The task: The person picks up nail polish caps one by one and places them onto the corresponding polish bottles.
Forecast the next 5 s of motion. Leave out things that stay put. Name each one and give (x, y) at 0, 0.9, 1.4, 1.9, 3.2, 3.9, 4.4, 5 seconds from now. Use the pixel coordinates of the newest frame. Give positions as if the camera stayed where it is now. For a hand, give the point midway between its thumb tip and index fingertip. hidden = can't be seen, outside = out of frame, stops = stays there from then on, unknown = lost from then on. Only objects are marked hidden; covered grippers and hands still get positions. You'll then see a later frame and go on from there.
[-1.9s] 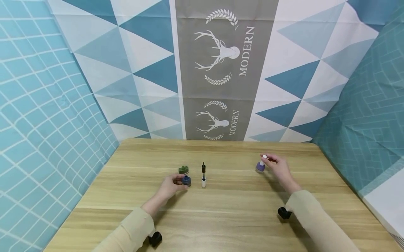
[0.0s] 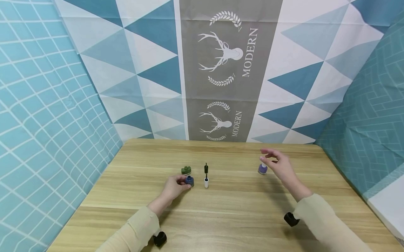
white nail polish cap with brush: (206, 183) (206, 183) (206, 183) (206, 183) (206, 183) (207, 183) (212, 185) (223, 181)
right hand: (258, 154) (238, 161) (225, 167) (214, 174) (202, 183) (202, 185) (208, 187) (219, 182)

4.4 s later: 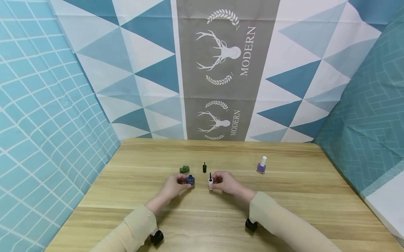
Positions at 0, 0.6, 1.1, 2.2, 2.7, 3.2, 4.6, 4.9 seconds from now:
dark blue nail polish bottle: (190, 181) (194, 178) (196, 177) (208, 177) (218, 177) (225, 177) (224, 181) (225, 181)
white nail polish cap with brush: (211, 184) (222, 180) (229, 171) (245, 155) (248, 156) (246, 161) (247, 169) (247, 169)
left hand: (186, 184) (190, 182) (192, 181) (205, 181) (215, 181) (223, 179) (223, 184) (223, 184)
right hand: (206, 186) (217, 181) (224, 172) (240, 158) (244, 158) (244, 162) (241, 171) (241, 171)

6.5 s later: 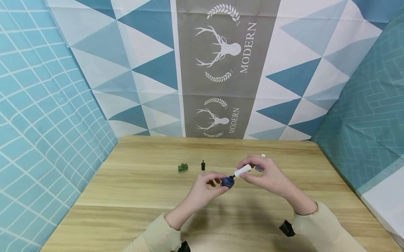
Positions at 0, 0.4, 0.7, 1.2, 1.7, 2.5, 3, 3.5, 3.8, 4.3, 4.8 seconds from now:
white nail polish cap with brush: (243, 170) (240, 173) (238, 174) stops
right hand: (236, 173) (234, 176) (232, 176) (229, 175) (229, 175) (229, 175) (230, 168) (231, 170) stops

